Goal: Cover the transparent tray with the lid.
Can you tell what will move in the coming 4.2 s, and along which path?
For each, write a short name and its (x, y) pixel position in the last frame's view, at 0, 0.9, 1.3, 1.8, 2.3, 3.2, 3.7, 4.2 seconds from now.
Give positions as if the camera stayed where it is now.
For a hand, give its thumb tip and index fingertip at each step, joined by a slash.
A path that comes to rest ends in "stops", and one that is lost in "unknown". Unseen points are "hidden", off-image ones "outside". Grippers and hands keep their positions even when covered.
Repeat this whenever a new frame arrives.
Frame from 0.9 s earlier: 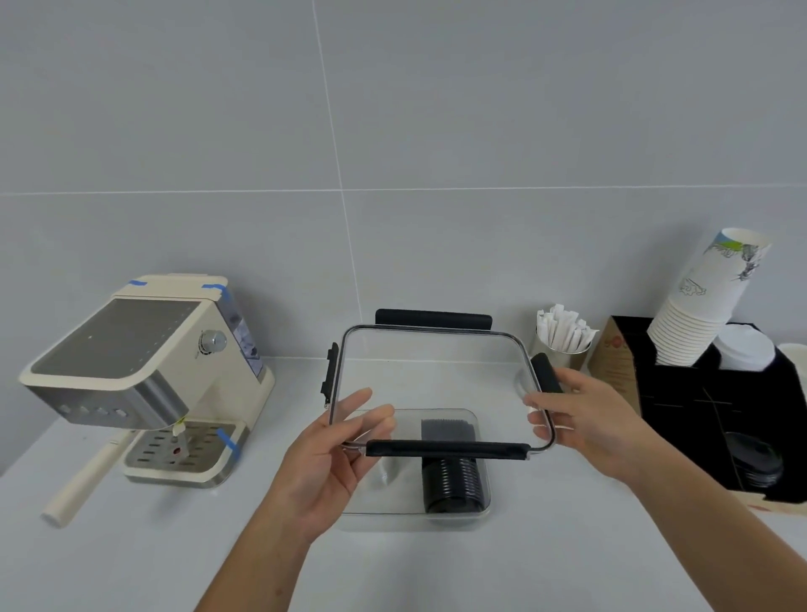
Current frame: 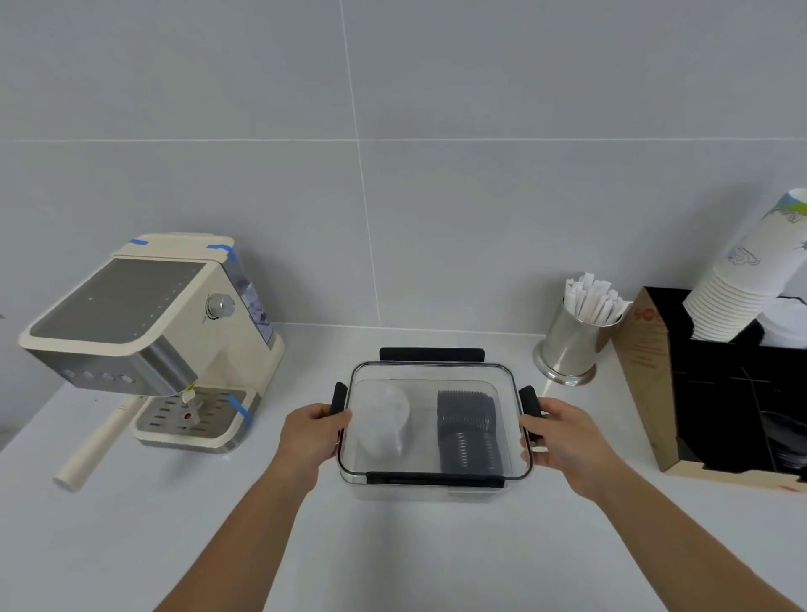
left hand: (350, 414)/(350, 416) (345, 429)/(345, 440) (347, 431)/(339, 442) (349, 424)/(329, 410) (349, 427)/(336, 410) (345, 425)/(352, 427) (394, 466)/(392, 435) (403, 502)/(412, 450)
right hand: (521, 422)/(515, 414) (500, 433)/(502, 424) (502, 434)/(503, 426) (502, 427)/(525, 396) (507, 430)/(500, 427) (503, 439)/(497, 437) (470, 409)/(463, 384) (456, 382)/(449, 372)

